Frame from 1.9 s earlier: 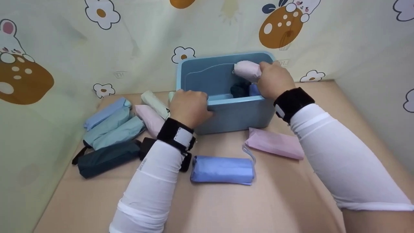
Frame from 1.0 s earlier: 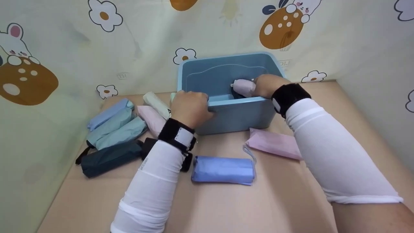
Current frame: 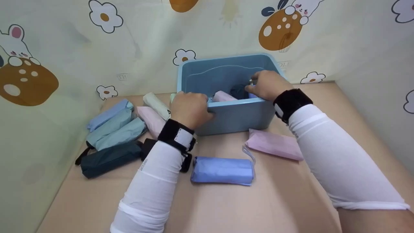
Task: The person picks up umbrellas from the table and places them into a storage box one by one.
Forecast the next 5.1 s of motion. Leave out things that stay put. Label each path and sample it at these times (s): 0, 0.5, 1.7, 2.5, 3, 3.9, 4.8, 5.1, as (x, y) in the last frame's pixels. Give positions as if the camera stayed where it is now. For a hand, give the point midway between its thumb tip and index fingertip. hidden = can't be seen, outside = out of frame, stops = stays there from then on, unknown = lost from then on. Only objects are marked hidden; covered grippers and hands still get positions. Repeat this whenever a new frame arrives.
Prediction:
pink folded umbrella: (275, 144) (275, 144) (275, 144) (275, 144) (264, 142) (263, 141) (262, 134) (262, 130)
right hand: (247, 86) (250, 78) (266, 92) (267, 119) (264, 142) (263, 145) (259, 136) (257, 131)

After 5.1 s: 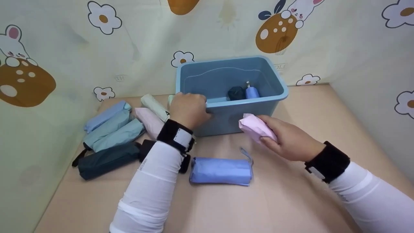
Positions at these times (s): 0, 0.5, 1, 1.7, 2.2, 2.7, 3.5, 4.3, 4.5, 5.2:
pink folded umbrella: (260, 130) (262, 89) (245, 56) (217, 68) (217, 74) (216, 79) (217, 83) (215, 94) (215, 95) (215, 98)
right hand: (254, 131) (257, 87) (242, 54) (218, 74) (220, 81) (222, 85) (223, 83) (224, 86) stops

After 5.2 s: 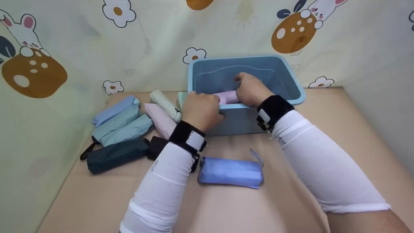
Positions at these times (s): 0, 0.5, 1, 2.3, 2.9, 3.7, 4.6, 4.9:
right hand: (236, 87) (233, 83) (232, 108) (225, 179) (227, 173) (229, 171) stops

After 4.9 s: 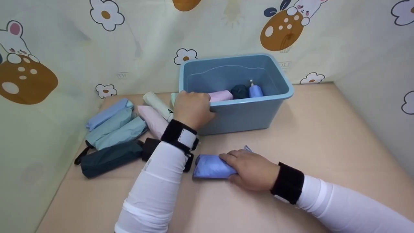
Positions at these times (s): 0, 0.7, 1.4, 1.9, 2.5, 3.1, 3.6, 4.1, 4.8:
periwinkle blue folded umbrella: (221, 168) (221, 167) (221, 168) (221, 167) (222, 168) (221, 166) (222, 165) (224, 163) (232, 155)
right hand: (223, 168) (223, 169) (220, 170) (221, 167) (222, 169) (224, 166) (226, 166) (228, 163) (235, 158)

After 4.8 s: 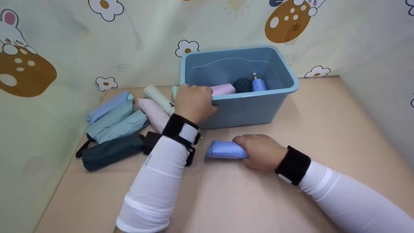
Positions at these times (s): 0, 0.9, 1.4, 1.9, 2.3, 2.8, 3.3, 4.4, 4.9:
periwinkle blue folded umbrella: (234, 150) (249, 121) (261, 46) (258, 73) (252, 85) (250, 88) stops
black folded umbrella: (151, 140) (151, 140) (151, 140) (151, 140) (151, 140) (151, 140) (151, 140) (172, 149) (172, 149)
left hand: (208, 105) (209, 105) (207, 105) (207, 105) (208, 105) (208, 105) (208, 105) (167, 149) (168, 151)
right hand: (237, 153) (247, 124) (262, 54) (264, 62) (262, 69) (258, 73) (265, 74) (286, 74) (284, 81)

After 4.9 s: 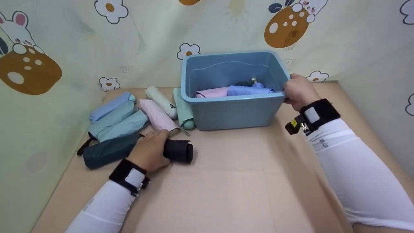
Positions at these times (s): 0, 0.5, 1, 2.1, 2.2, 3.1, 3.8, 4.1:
black folded umbrella: (171, 149) (171, 129) (184, 94) (203, 65) (206, 66) (201, 91) stops
left hand: (167, 151) (168, 133) (178, 93) (198, 55) (201, 57) (208, 77) (158, 46) (133, 66)

